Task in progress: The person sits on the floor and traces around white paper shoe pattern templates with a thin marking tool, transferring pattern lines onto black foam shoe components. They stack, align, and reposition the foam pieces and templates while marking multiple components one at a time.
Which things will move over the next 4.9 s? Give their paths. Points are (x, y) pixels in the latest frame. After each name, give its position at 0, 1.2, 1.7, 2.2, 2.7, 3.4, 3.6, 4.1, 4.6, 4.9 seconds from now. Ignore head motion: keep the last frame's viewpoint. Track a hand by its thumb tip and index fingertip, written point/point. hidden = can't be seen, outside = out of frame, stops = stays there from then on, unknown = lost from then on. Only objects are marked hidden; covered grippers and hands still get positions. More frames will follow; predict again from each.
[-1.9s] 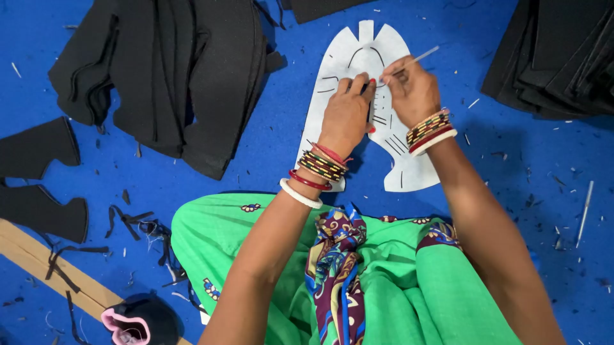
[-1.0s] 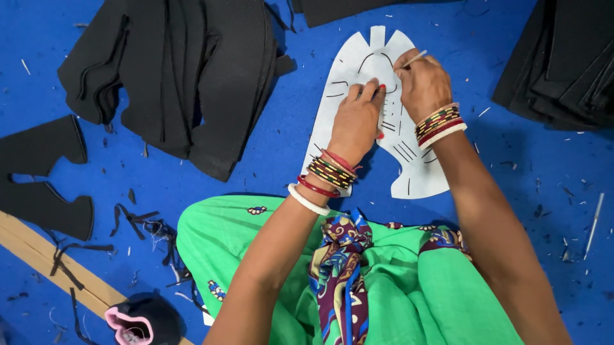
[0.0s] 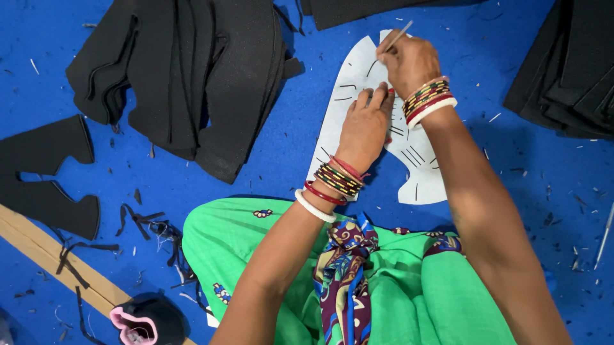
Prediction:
thin marking pen: (394, 41) (438, 74) (439, 70) (435, 71) (434, 74) (433, 74) (428, 70) (397, 69) (390, 77) (387, 61)
left hand: (384, 137)/(389, 91) (383, 134)/(393, 91) (382, 131)/(392, 90) (386, 139)/(391, 92) (359, 176)/(323, 126) (346, 160)/(343, 133) (341, 139)/(358, 110) (348, 133)/(359, 107) stops
right hand: (380, 53)/(382, 51) (421, 86)/(423, 83) (429, 82)/(431, 79) (403, 77)/(408, 71) (405, 72)/(410, 70) (403, 74)/(408, 70) (398, 76)/(403, 71) (379, 80)/(380, 79) (386, 87)/(384, 88) (374, 73)/(376, 70)

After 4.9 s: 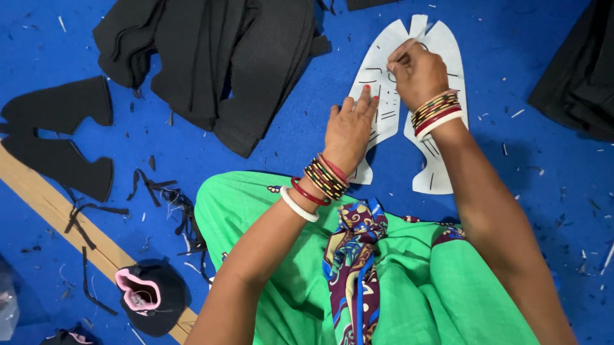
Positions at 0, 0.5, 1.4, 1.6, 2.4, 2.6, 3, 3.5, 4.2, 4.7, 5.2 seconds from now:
thin marking pen: (405, 52) (386, 54) (432, 123) (441, 136) (540, 246) (561, 270) outside hidden hidden hidden hidden
white paper shoe template: (400, 101) (400, 101) (406, 103) (394, 114) (415, 148) (452, 170) (538, 263) (574, 281) outside stops
single black foam shoe piece: hidden hidden hidden hidden (373, 91) (372, 95) outside outside hidden hidden hidden
thick stack of grey-black foam pieces: (582, 75) (582, 75) (582, 75) (582, 75) (582, 75) (582, 75) (582, 75) (582, 75) outside outside outside
left hand: (362, 122)/(373, 97) (363, 123)/(372, 94) (363, 141)/(379, 101) (363, 112)/(344, 88) (349, 119)/(326, 115) (369, 96)/(368, 87) unknown
right hand: (391, 63)/(393, 61) (371, 65)/(371, 64) (459, 88)/(458, 83) (432, 123)/(457, 109) (488, 182)/(494, 177) (520, 208)/(526, 203) (607, 311)/(607, 306) unknown

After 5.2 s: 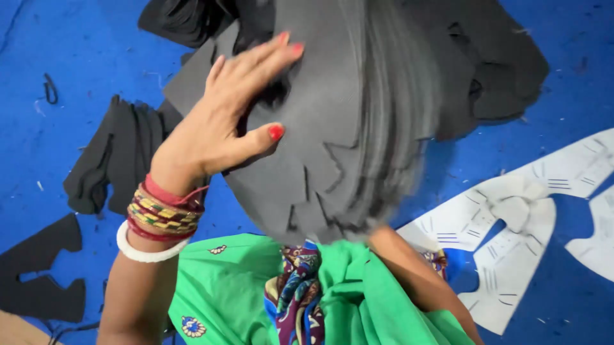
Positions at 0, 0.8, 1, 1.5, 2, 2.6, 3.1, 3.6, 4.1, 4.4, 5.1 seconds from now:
thin marking pen: hidden hidden hidden hidden (328, 224) (352, 227) (377, 229) (376, 233) (358, 230) (343, 208) (340, 212)
thick stack of grey-black foam pieces: (321, 115) (273, 152) (287, 153) (279, 152) (307, 153) stops
fanned pile of black foam pieces: (120, 158) (120, 158) (120, 158) (120, 158) (120, 158) (120, 158) (126, 175) (144, 170) (139, 191) stops
left hand: (288, 142)/(298, 59) (256, 204)/(229, 157) (251, 176)/(233, 164) (255, 176)/(221, 169) (206, 212)/(192, 200) (103, 308)/(80, 329) (176, 183)/(111, 183) (225, 208)/(172, 179) (205, 166)/(170, 151) (295, 253)/(285, 210) (295, 250)/(289, 211)
right hand: (342, 160)/(350, 138) (389, 138)/(386, 133) (362, 128)/(358, 126) (355, 122)/(370, 106) (310, 211)/(305, 199) (337, 210)/(333, 202) (360, 211)/(357, 204) (360, 212)/(354, 202) (334, 219)/(328, 207) (318, 208)/(314, 201) (319, 213)/(315, 207)

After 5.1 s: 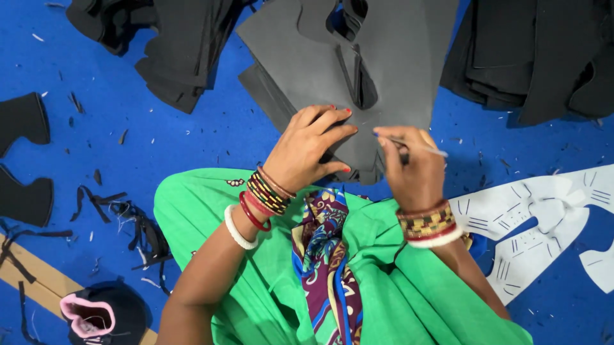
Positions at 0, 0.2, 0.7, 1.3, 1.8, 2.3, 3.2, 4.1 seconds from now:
thin marking pen: (412, 145) (449, 129) (396, 145) (396, 149) (423, 149) (406, 159) (386, 135) (505, 168)
left hand: (341, 172)/(352, 130) (344, 166)/(350, 129) (321, 116)/(339, 106) (324, 175)/(353, 115) (319, 109)/(343, 88) (327, 170)/(355, 113) (325, 118)/(343, 110) (333, 137)/(353, 114)
right hand: (383, 141)/(382, 133) (412, 123)/(415, 118) (371, 134)/(372, 130) (376, 141)/(376, 137) (394, 136)/(396, 135) (385, 147)/(386, 145) (372, 132)/(374, 127) (450, 140)/(459, 142)

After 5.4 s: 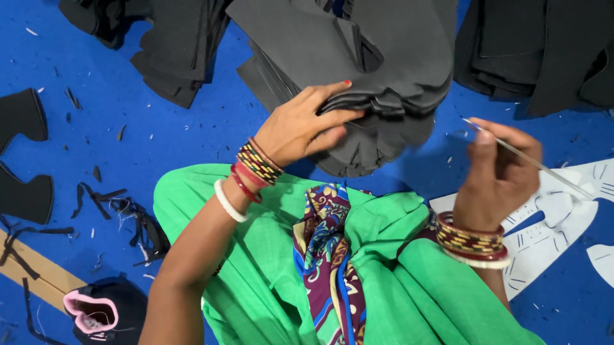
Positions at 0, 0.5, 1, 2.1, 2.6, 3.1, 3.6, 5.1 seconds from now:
thin marking pen: (528, 158) (397, 116) (403, 130) (396, 149) (492, 147) (399, 122) (394, 130) (416, 131)
left hand: (337, 136)/(359, 106) (340, 122)/(353, 97) (327, 152)/(363, 111) (321, 160)/(358, 112) (334, 134)/(364, 110) (333, 117)/(349, 105) (327, 148)/(359, 109) (334, 149)/(373, 107)
right hand: (471, 132)/(481, 132) (373, 114)/(378, 112) (378, 124)/(386, 122) (369, 140)/(372, 137) (444, 126)/(452, 128) (371, 113)/(376, 110) (371, 125)/(376, 121) (394, 123)/(399, 120)

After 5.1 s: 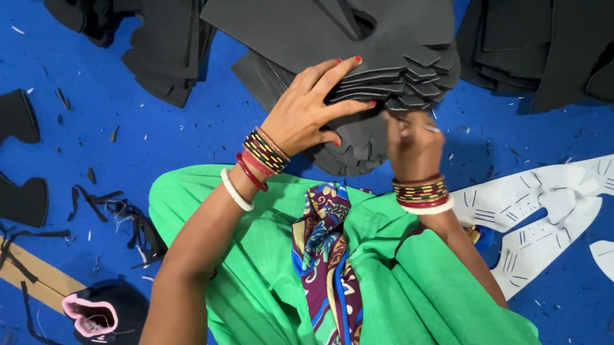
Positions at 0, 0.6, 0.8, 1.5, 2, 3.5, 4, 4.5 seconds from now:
thin marking pen: (414, 124) (408, 129) (392, 121) (467, 143) (457, 181) (513, 142) (514, 160) (517, 220)
thick stack of grey-black foam pieces: (353, 75) (350, 77) (349, 75) (353, 75) (349, 80) (355, 97) stops
left hand: (332, 145)/(370, 100) (339, 88)/(349, 81) (339, 101)/(345, 91) (316, 145)/(357, 112) (326, 114)/(347, 108) (95, 280)/(148, 265) (69, 203)/(44, 210) unknown
right hand: (392, 117)/(397, 113) (376, 119)/(381, 116) (369, 112)/(373, 111) (423, 129)/(434, 133) (424, 170)/(432, 170) (516, 142)/(508, 139) (538, 236)/(525, 217) (463, 230)/(550, 162)

